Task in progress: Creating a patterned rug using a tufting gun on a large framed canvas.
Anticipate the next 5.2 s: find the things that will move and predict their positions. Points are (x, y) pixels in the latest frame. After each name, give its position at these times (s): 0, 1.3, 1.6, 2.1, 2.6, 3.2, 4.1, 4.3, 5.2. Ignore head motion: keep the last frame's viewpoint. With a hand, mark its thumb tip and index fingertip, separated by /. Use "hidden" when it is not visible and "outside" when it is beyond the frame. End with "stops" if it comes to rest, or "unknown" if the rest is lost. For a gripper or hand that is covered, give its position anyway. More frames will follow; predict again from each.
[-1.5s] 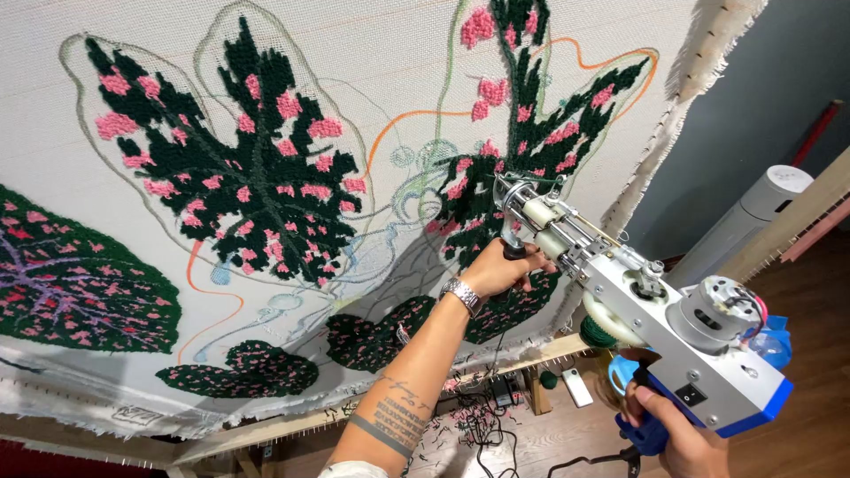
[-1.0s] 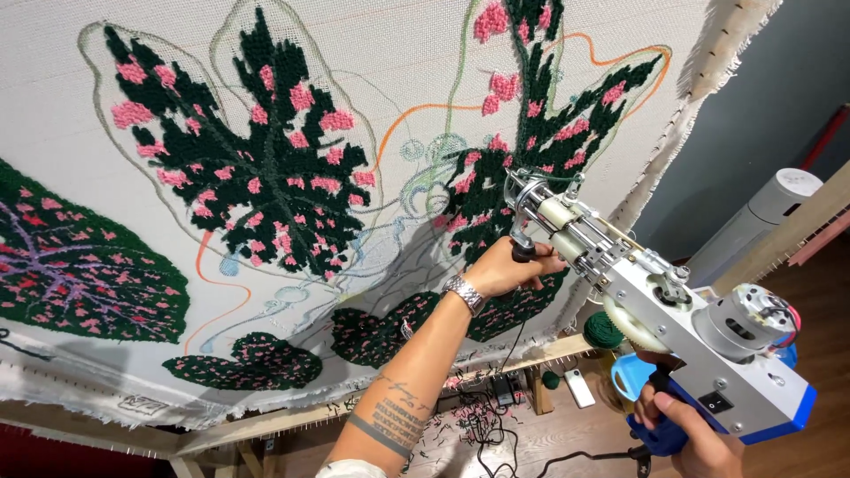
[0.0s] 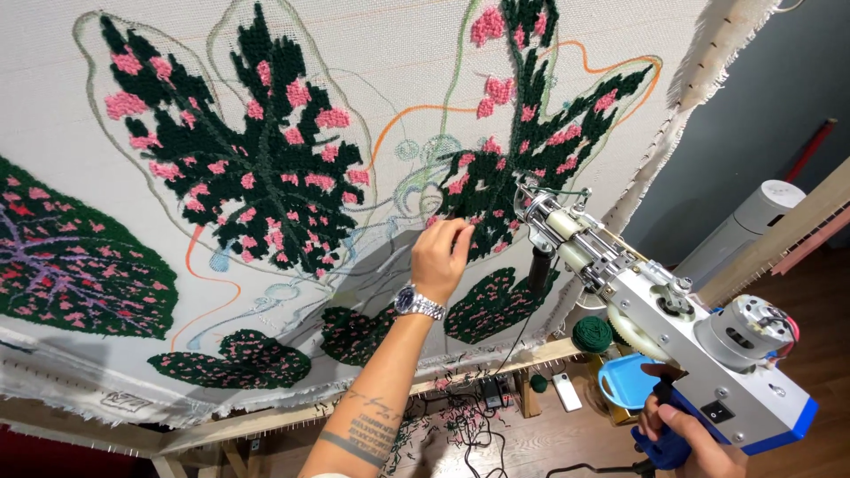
white and blue tufting gun: (671, 323) (648, 322) (645, 321) (630, 303) (628, 297) (624, 287) (607, 290) (600, 285) (536, 291)
left hand: (471, 229)/(465, 228) (503, 285)/(488, 254) (535, 282)/(524, 258) (521, 266)/(520, 264) (520, 264)/(520, 266) (518, 254)/(517, 256) (508, 262)/(508, 261) (501, 256)/(505, 255) (485, 243)/(478, 246)
right hand: (668, 412)/(657, 372) (653, 407)/(634, 368) (653, 408)/(633, 366) (633, 392)/(612, 356) (636, 382)/(613, 354) (635, 374)/(618, 352) (619, 374)/(600, 342) (608, 367)/(590, 340) (536, 367)/(538, 359)

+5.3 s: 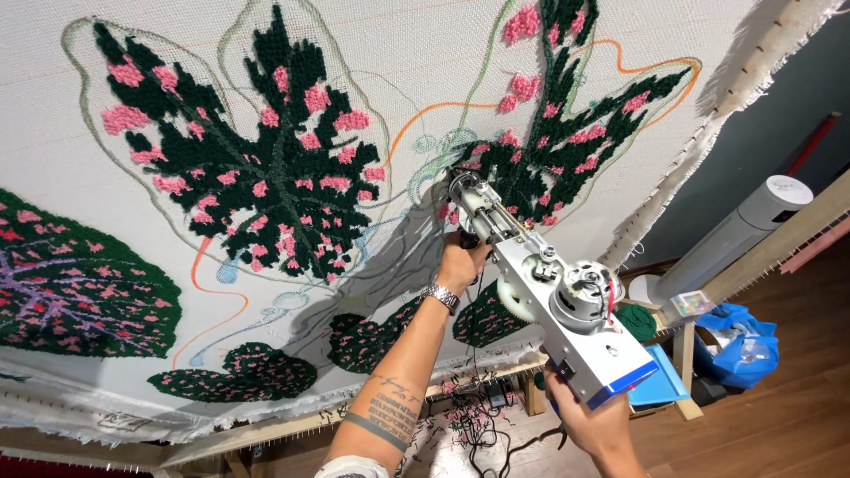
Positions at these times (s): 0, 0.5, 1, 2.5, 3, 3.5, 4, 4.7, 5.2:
white and blue tufting gun: (547, 295) (558, 292) (637, 313) (650, 316) (629, 299) (611, 289) (562, 291) (563, 284) (564, 279)
left hand: (493, 242)/(487, 246) (494, 241)/(484, 252) (525, 271)/(525, 269) (532, 277)/(534, 252) (526, 265)/(525, 262) (526, 259)/(512, 255) (498, 245)/(491, 227) (498, 233)/(497, 218) (501, 226)/(492, 235)
right hand: (551, 377)/(553, 369) (557, 376)/(557, 367) (649, 410)/(635, 361) (664, 419)/(642, 372) (645, 400)/(621, 359) (623, 380)/(616, 348) (569, 374)/(570, 361) (566, 367)/(562, 346) (568, 366)/(563, 346)

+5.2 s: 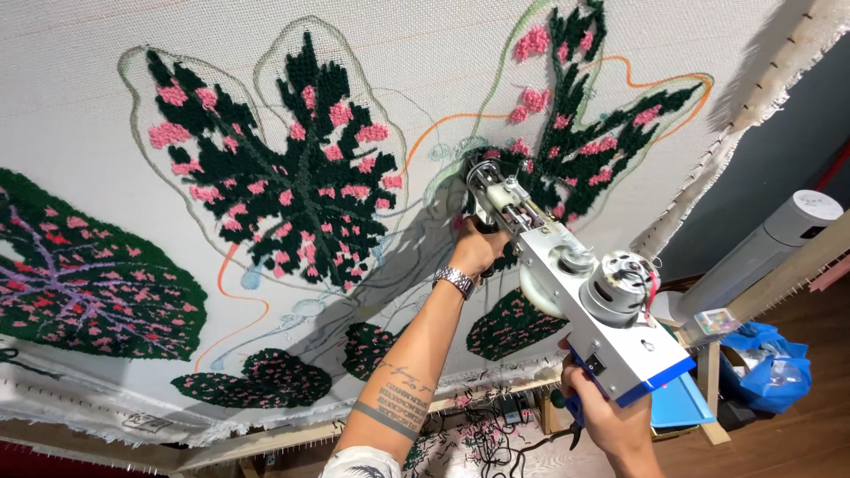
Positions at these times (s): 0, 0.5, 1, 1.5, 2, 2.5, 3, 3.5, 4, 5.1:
white and blue tufting gun: (571, 285) (650, 311) (644, 316) (634, 307) (598, 296) (562, 295) (574, 290) (605, 292) (665, 329) (603, 301)
left hand: (510, 233)/(501, 241) (535, 258)/(534, 261) (542, 275)/(531, 273) (541, 276)/(531, 272) (521, 260)/(517, 254) (507, 248)/(492, 258) (514, 238)/(497, 254) (517, 246)/(516, 247) (546, 267)/(540, 266) (523, 268)/(521, 264)
right hand: (573, 370)/(568, 351) (664, 417)/(644, 373) (660, 420)/(637, 369) (650, 406)/(633, 362) (601, 387)/(602, 362) (559, 381)/(555, 363) (570, 375)/(569, 352) (605, 390)/(601, 364) (674, 437)/(665, 389) (608, 400)/(604, 362)

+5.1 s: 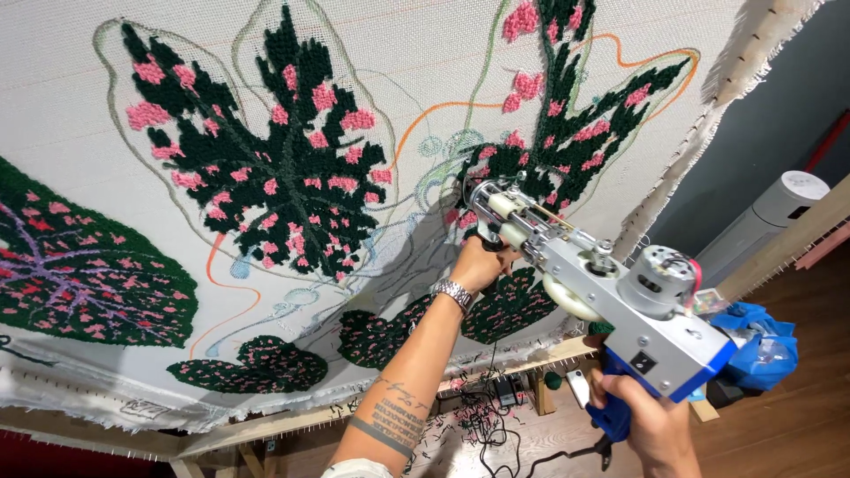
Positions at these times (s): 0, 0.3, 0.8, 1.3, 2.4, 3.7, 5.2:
white and blue tufting gun: (603, 284) (574, 299) (700, 339) (706, 336) (700, 329) (694, 330) (653, 299)
left hand: (523, 253)/(520, 250) (505, 251)/(500, 253) (476, 209)/(463, 199) (466, 189)/(461, 183) (472, 201)/(461, 191) (554, 301)/(550, 297) (549, 266)/(542, 253)
right hand: (609, 380)/(604, 344) (572, 389)/(576, 367) (713, 440)/(678, 386) (717, 441)/(688, 389) (731, 430)/(724, 357) (751, 439)/(712, 377) (673, 400)/(643, 357)

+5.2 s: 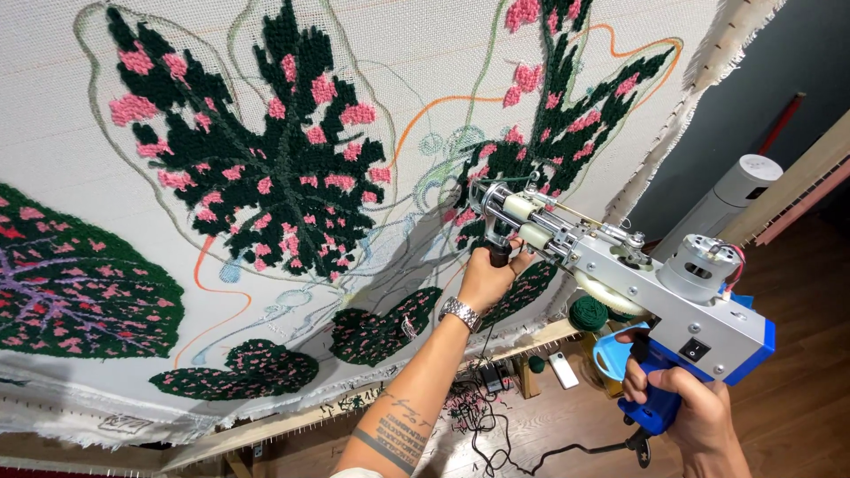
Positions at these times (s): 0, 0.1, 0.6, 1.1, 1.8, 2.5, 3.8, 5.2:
white and blue tufting gun: (632, 281) (632, 277) (570, 275) (549, 270) (552, 271) (640, 307) (544, 280) (635, 304)
left hand: (531, 255)/(523, 243) (531, 254)/(523, 242) (502, 239)/(502, 235) (484, 223)/(474, 230) (485, 222)/(480, 230) (530, 256)/(526, 258) (488, 236)/(489, 243) (528, 253)/(523, 257)
right hand: (657, 376)/(626, 338) (657, 375)/(623, 336) (582, 365)/(580, 335) (547, 351)/(542, 327) (549, 356)/(544, 339) (649, 411)/(624, 359) (555, 365)/(556, 353) (647, 409)/(624, 364)

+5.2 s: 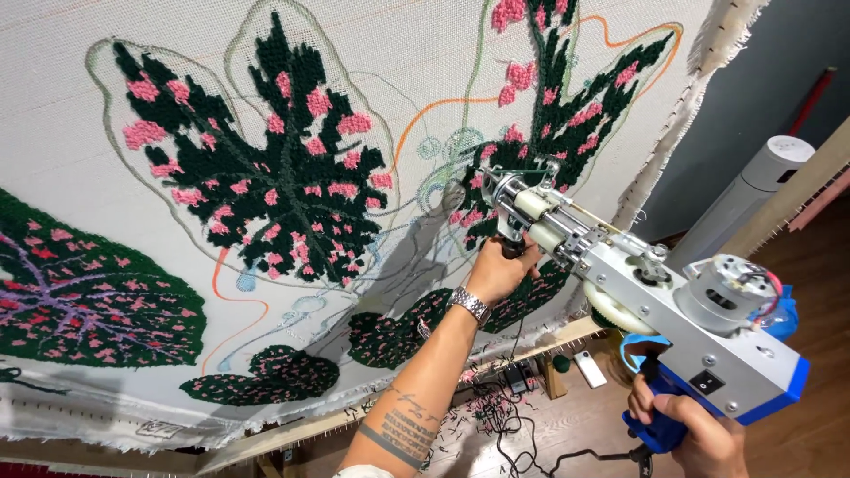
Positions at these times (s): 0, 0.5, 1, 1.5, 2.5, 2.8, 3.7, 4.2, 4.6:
white and blue tufting gun: (651, 295) (662, 305) (638, 295) (629, 290) (576, 273) (586, 269) (652, 345) (596, 312) (478, 257)
dark green yarn strand: (515, 340) (515, 340) (515, 340) (515, 340) (515, 340) (515, 340) (515, 340) (558, 371) (661, 476)
left hand: (540, 247)/(535, 252) (544, 251)/(541, 251) (539, 262)/(533, 266) (535, 260)/(529, 261) (487, 242)/(504, 227) (506, 229)/(513, 224) (540, 291)/(537, 289) (496, 283)/(493, 291) (419, 257)/(422, 265)
right hand: (665, 402)/(641, 356) (670, 406)/(647, 359) (655, 393)/(634, 350) (643, 385)/(624, 346) (573, 356)/(571, 326) (582, 359)/(572, 332) (685, 442)/(642, 358) (562, 415)/(568, 422) outside

